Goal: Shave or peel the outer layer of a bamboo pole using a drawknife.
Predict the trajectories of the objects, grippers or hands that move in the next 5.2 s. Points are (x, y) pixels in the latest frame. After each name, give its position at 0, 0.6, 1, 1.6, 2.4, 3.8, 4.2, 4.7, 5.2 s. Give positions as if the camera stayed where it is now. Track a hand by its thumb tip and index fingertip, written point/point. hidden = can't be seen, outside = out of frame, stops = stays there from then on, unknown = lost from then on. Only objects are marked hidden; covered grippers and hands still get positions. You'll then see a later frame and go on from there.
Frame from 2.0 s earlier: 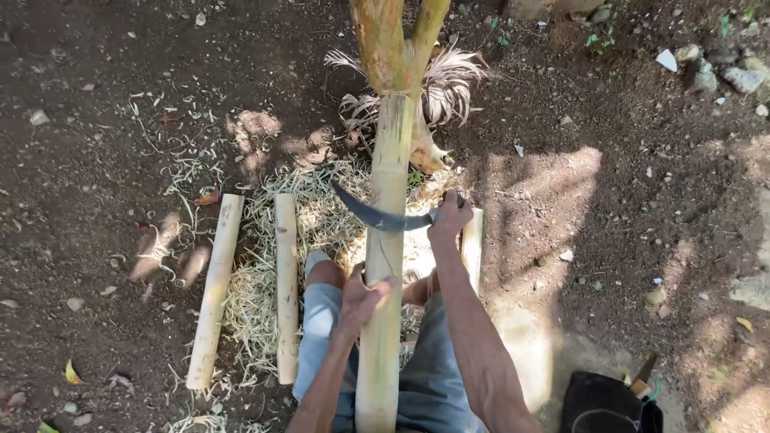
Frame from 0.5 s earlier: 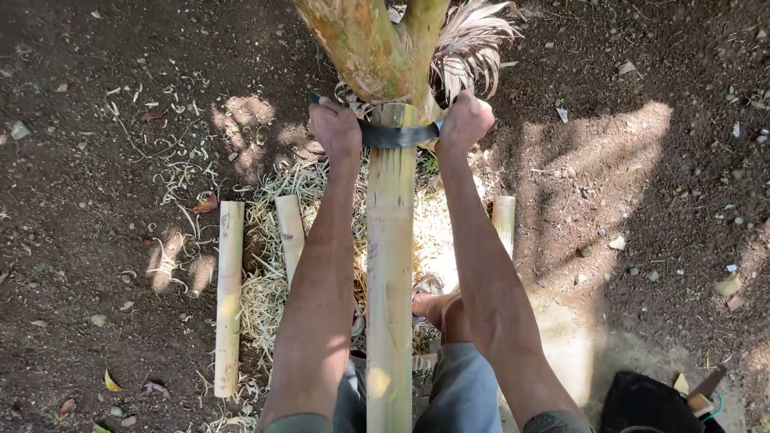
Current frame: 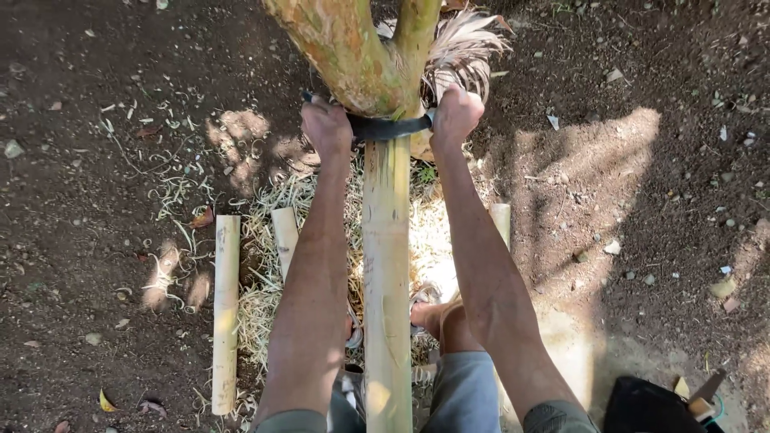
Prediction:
curved sickle knife: (391, 129) (386, 195) (388, 181) (392, 132) (388, 206) (393, 175) (389, 205) (386, 168) (389, 132)
left hand: (319, 96)/(336, 109) (315, 154)/(325, 167) (315, 145)/(327, 157) (319, 96)/(329, 111) (320, 162)/(329, 169) (323, 145)/(337, 156) (318, 180)/(332, 192) (313, 145)/(330, 156) (319, 113)/(331, 119)
right hand: (454, 91)/(451, 102) (443, 159)/(444, 175) (446, 138)/(446, 150) (452, 91)/(453, 92) (450, 171)/(448, 177) (457, 125)/(452, 139) (455, 147)/(459, 156) (449, 106)/(448, 122) (458, 78)/(460, 86)

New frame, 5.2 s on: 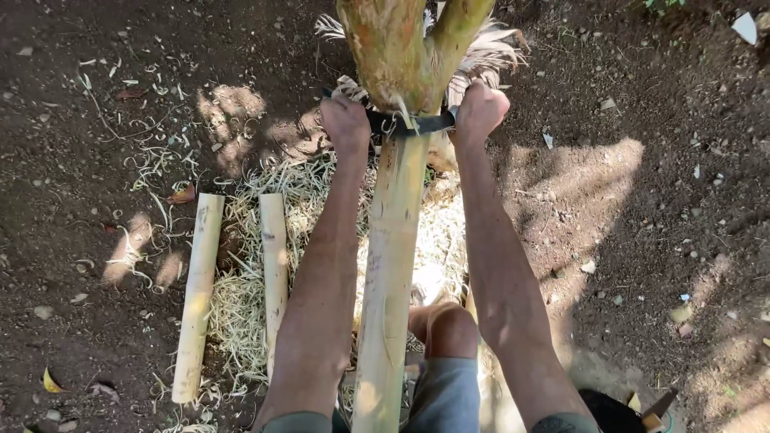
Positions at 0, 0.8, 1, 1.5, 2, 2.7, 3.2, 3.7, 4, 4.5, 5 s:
curved sickle knife: (407, 125) (404, 204) (404, 183) (411, 142) (415, 117) (410, 196) (410, 153) (420, 110) (417, 106) (407, 169) (412, 176)
left hand: (344, 96)/(355, 104) (336, 176)/(349, 187) (335, 153)/(348, 166) (343, 113)/(356, 122) (351, 94)/(356, 104) (338, 169)/(353, 180) (340, 127)/(356, 137) (346, 82)/(357, 99) (348, 96)/(348, 89) (335, 153)/(347, 160) (343, 161)/(356, 169)
right hand: (477, 84)/(477, 92) (470, 150)/(473, 158) (471, 135)/(473, 142) (484, 90)/(481, 98) (481, 78)/(483, 86) (474, 137)/(477, 146) (478, 91)/(478, 98) (497, 51)/(502, 62) (493, 52)/(493, 65) (466, 106)/(472, 110) (474, 117)/(478, 120)

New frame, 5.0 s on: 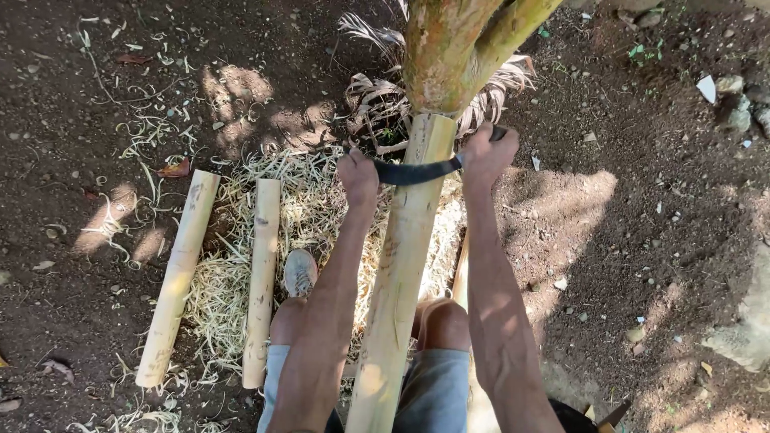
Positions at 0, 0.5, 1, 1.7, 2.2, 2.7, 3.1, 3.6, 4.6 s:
long bamboo pole: (399, 274) (399, 274) (399, 274) (399, 274) (396, 273) (408, 260) (402, 259) (416, 263) (415, 280)
curved sickle knife: (420, 173) (425, 142) (425, 118) (406, 211) (461, 243) (456, 241) (464, 240) (460, 240) (433, 259)
left hand: (355, 150)/(366, 160) (359, 114)/(370, 125) (362, 83)/(369, 94) (339, 181)/(350, 193) (426, 227)/(395, 205) (467, 167)/(433, 150) (461, 146)/(437, 103) (455, 200)/(431, 138) (395, 336)/(421, 322)
right hand: (484, 126)/(487, 129) (496, 89)/(499, 96) (503, 71)/(504, 84) (468, 162)/(472, 164) (495, 263)/(494, 260) (505, 256)/(500, 254) (511, 258)/(505, 255) (509, 256)/(504, 256) (498, 262)/(491, 259)

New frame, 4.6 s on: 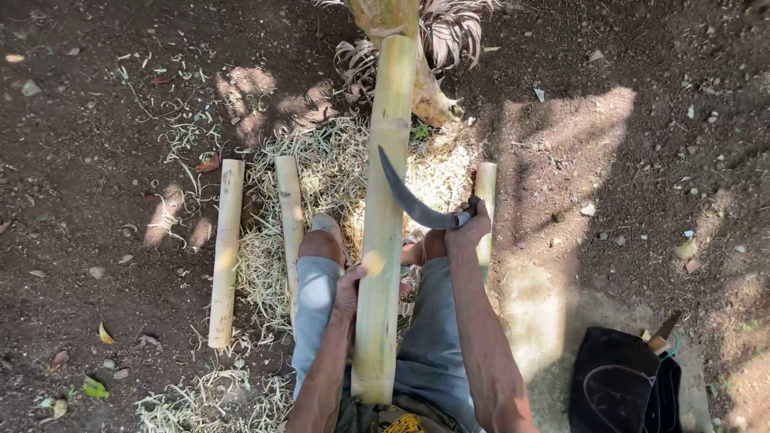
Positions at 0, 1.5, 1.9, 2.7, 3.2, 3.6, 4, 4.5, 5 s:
curved sickle knife: (419, 210) (407, 125) (405, 137) (403, 138) (408, 141) (427, 100) (401, 202) (459, 236) (514, 267)
left hand: (362, 267)/(394, 257) (383, 122)/(379, 124) (383, 130)/(385, 124) (390, 126)/(388, 128) (392, 131)/(397, 126) (406, 86)/(411, 82) (374, 205)/(388, 203) (359, 274)/(331, 244) (373, 286)/(383, 279)
right hand: (484, 202)/(475, 200) (424, 131)/(428, 133) (423, 148)/(430, 148) (416, 148)/(425, 154) (417, 154)/(425, 157) (430, 115)/(440, 122) (419, 195)/(422, 204) (454, 269)/(445, 254) (509, 281)/(502, 282)

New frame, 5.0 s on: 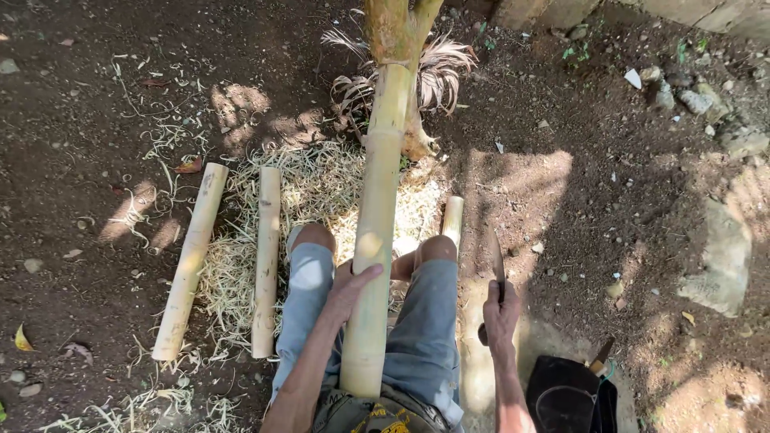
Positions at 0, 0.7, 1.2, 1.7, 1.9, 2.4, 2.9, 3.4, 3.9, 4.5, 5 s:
long bamboo pole: (375, 231) (383, 238) (392, 216) stops
curved sickle knife: (498, 269) (470, 262) (466, 221) (493, 226) (510, 207) (403, 153) (404, 143) (410, 136) (413, 120) (411, 113) (408, 155)
left hand: (379, 266)/(384, 266) (386, 274)/(359, 248) unknown
right hand: (493, 281)/(487, 283) (469, 269)/(471, 252) (461, 233)/(460, 220) (473, 247)/(471, 242) (482, 229)/(482, 227) (442, 152)/(443, 146) (468, 125)/(460, 130) (469, 105)/(462, 112) (466, 92)/(462, 103) (463, 82)/(461, 88) (463, 121)/(459, 121)

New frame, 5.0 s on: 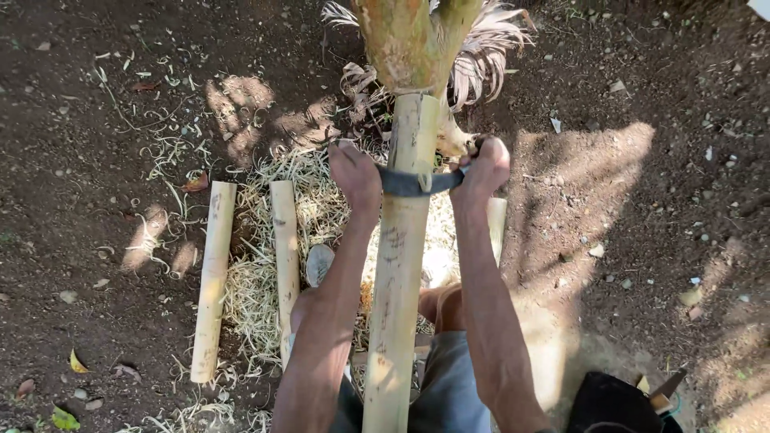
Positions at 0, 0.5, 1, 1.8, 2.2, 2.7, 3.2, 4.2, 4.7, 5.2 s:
long bamboo pole: (398, 267) (398, 267) (398, 267) (398, 267) (398, 267) (398, 267) (398, 267) (398, 267) (398, 267) (392, 322)
curved sickle knife: (414, 184) (408, 159) (410, 117) (403, 188) (402, 162) (408, 118) (401, 169) (408, 140) (402, 176) (402, 240)
left hand: (347, 144)/(358, 148) (338, 122)/(352, 134) (346, 86)/(358, 97) (333, 155)/(345, 165) (334, 134)/(347, 143) (345, 94)/(350, 100) (333, 144)/(345, 147) (347, 124)/(353, 127) (332, 152)/(344, 155) (402, 349)/(395, 316)
right hand: (486, 138)/(480, 138) (480, 106)/(471, 111) (480, 74)/(477, 75) (474, 136)/(473, 139) (472, 107)/(468, 114) (477, 67)/(469, 79) (465, 112)/(461, 117) (479, 92)/(469, 104) (471, 127)/(474, 127) (470, 203)/(475, 206)

